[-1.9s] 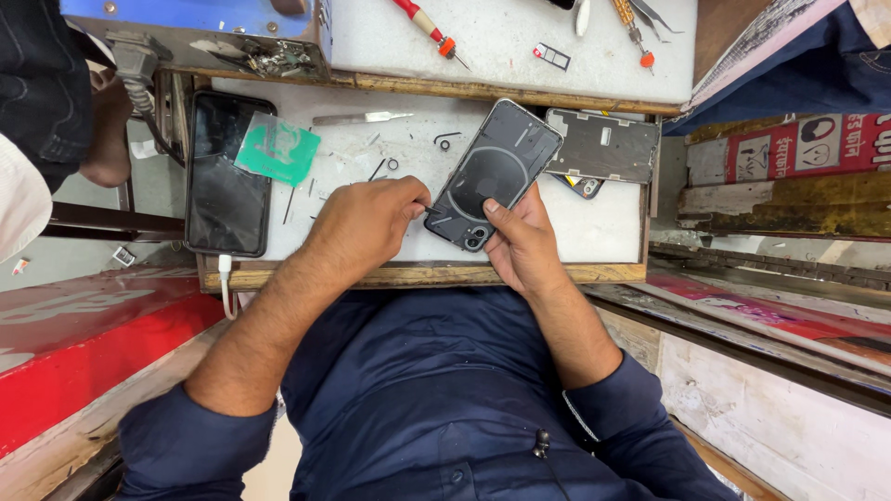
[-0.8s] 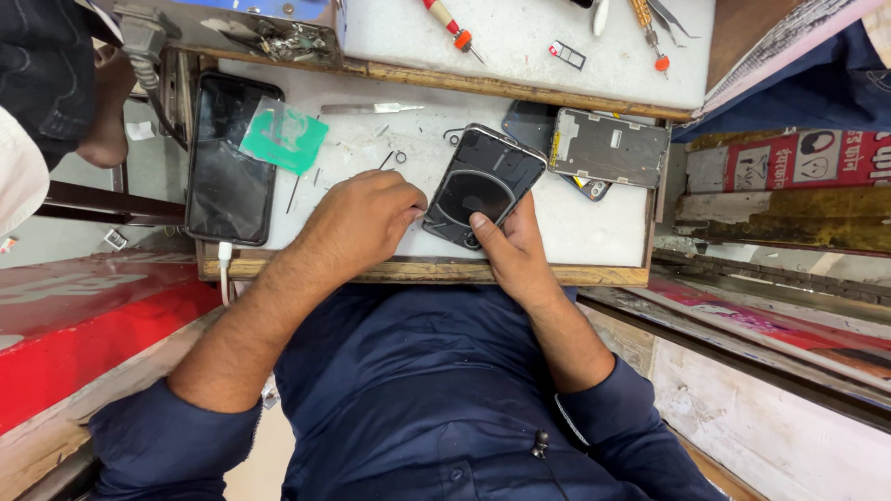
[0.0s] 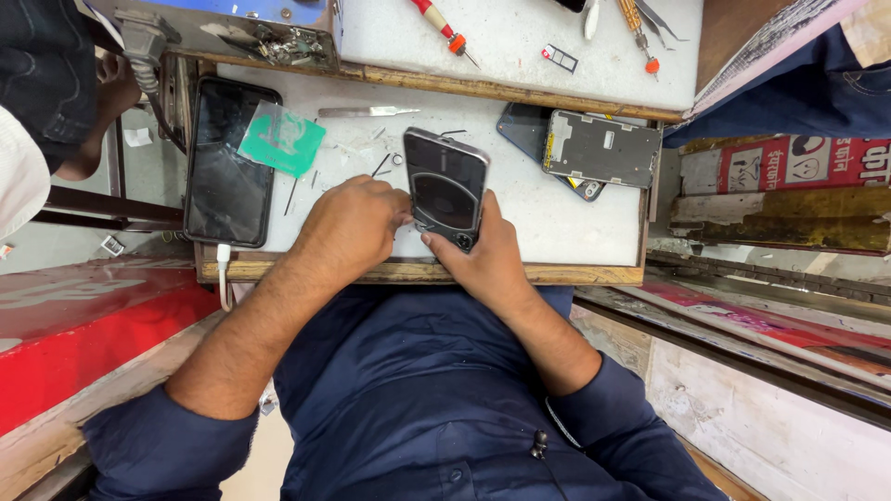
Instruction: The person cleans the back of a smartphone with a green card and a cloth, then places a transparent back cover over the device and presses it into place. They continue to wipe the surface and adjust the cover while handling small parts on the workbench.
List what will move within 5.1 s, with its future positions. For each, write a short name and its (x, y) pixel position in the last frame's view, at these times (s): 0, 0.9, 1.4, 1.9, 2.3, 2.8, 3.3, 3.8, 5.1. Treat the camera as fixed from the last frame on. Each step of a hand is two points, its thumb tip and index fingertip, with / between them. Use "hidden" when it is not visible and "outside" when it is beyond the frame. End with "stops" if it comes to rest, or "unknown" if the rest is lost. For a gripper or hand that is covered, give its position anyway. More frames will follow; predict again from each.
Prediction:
dark smartphone with transparent back: (445, 189) (426, 189) (434, 169) (440, 173) (472, 163) (465, 162) (452, 173) (503, 149) (503, 209)
left hand: (401, 216)/(402, 215) (406, 221)/(401, 218) (407, 221)/(403, 218) (421, 230)/(413, 228) (425, 232)/(422, 226) (423, 225)/(420, 220) (427, 228)/(420, 225) (340, 187)/(342, 173) (460, 250)/(453, 228)
right hand: (429, 236)/(457, 198) (422, 232)/(451, 204) (439, 218)/(454, 195) (450, 218)/(459, 195) (465, 210)/(475, 173) (460, 209)/(471, 178) (457, 214)/(468, 192) (494, 195)/(506, 154) (507, 185)/(522, 122)

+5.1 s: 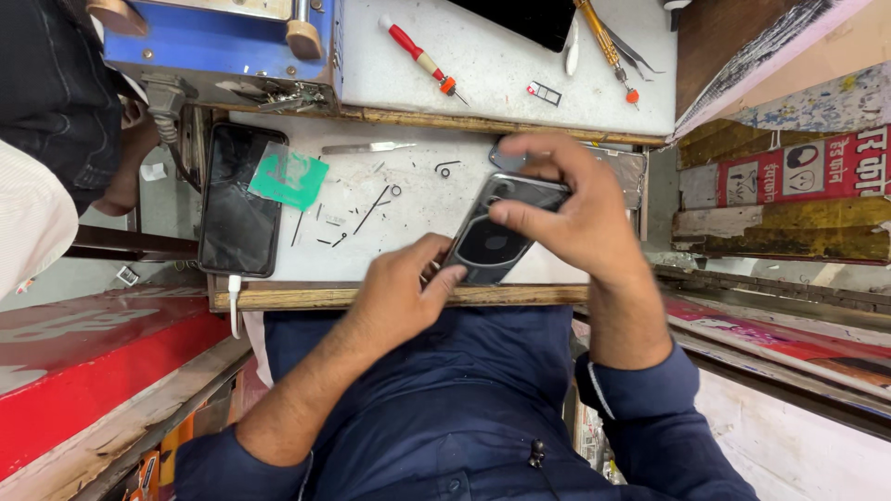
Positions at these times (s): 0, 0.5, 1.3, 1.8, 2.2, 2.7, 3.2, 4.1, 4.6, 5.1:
dark smartphone with transparent back: (498, 232) (485, 250) (479, 247) (481, 246) (480, 248) (449, 209) (452, 194) (450, 191) stops
thin metal blade tool: (369, 147) (369, 147) (398, 197) (415, 227) (445, 212) (461, 210) (462, 207) (467, 205) (464, 199) (470, 195)
green plastic card: (288, 177) (288, 177) (280, 174) (274, 217) stops
left hand: (459, 272)/(453, 251) (379, 208)/(373, 187) (367, 152)/(372, 142) (406, 232)/(405, 217) (444, 224)/(437, 206) (456, 223)/(446, 213) (457, 217)/(449, 209) (460, 217)/(450, 208) (458, 208)/(450, 201) (462, 209)/(454, 201)
right hand: (501, 210)/(512, 152) (477, 241)/(464, 193) (471, 238)/(464, 196) (475, 234)/(467, 197) (470, 232)/(470, 197) (457, 224)/(470, 194) stops

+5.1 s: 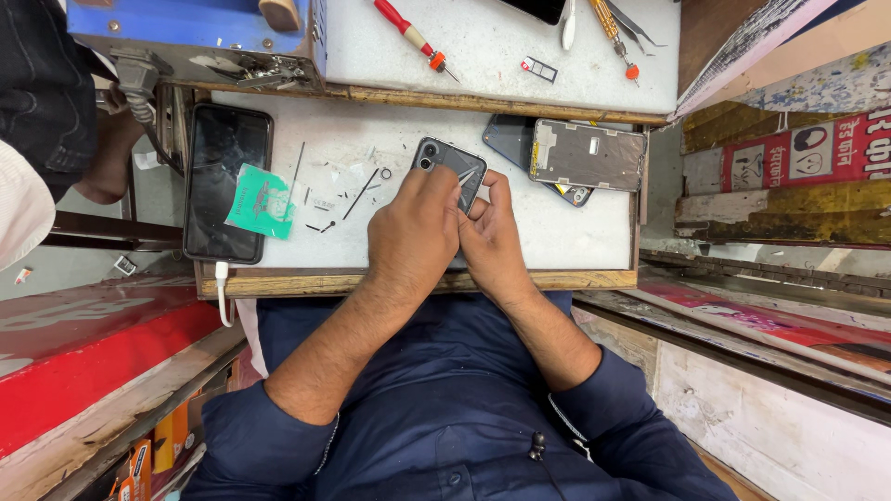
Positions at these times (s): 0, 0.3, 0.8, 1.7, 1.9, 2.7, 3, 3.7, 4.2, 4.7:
dark smartphone with transparent back: (448, 170) (448, 169) (456, 244) (462, 270) (462, 270) (485, 250) (489, 223) (475, 224) stops
thin metal blade tool: (464, 178) (463, 178) (471, 165) (453, 204) (451, 203) (345, 149) (334, 170) (415, 208) (416, 204) hidden
left hand: (456, 193)/(448, 186) (457, 185)/(448, 183) (459, 175)/(453, 169) (430, 210)/(423, 212) (428, 207)/(418, 205) (359, 167)/(365, 181) (344, 180)/(335, 175) (410, 228)/(408, 206) (413, 217)/(409, 195) (416, 219)/(414, 206)
right hand: (451, 206)/(463, 176) (451, 204)/(462, 175) (450, 211)/(453, 178) (458, 244)/(445, 211) (457, 245)/(442, 212) (482, 230)/(460, 197) (476, 207)/(453, 177) (453, 208)/(448, 186) (441, 204)/(439, 187) (450, 199)/(440, 186)

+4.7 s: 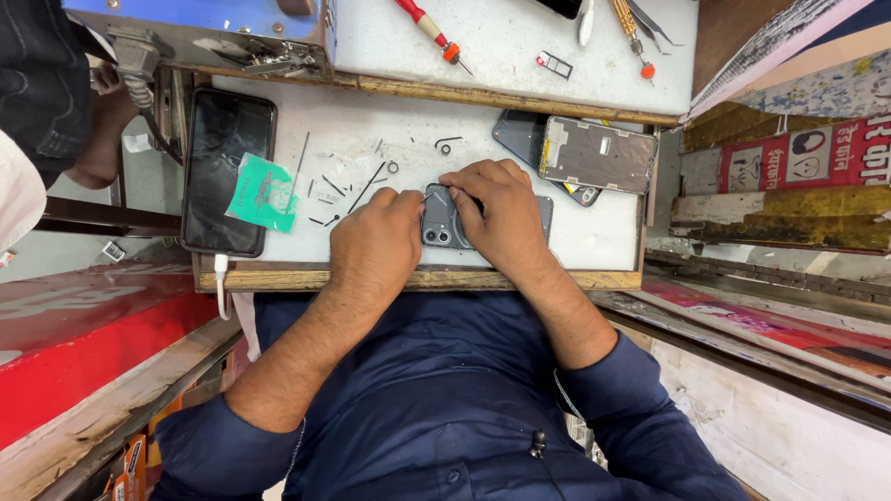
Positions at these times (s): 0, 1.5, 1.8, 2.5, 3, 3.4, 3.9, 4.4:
right hand: (454, 194)/(444, 180) (442, 182)/(445, 176) (452, 171)/(453, 170) (459, 177)/(448, 166) (463, 178)/(447, 167) (466, 179)/(447, 169) (466, 177)/(449, 167) (459, 179)/(446, 169)

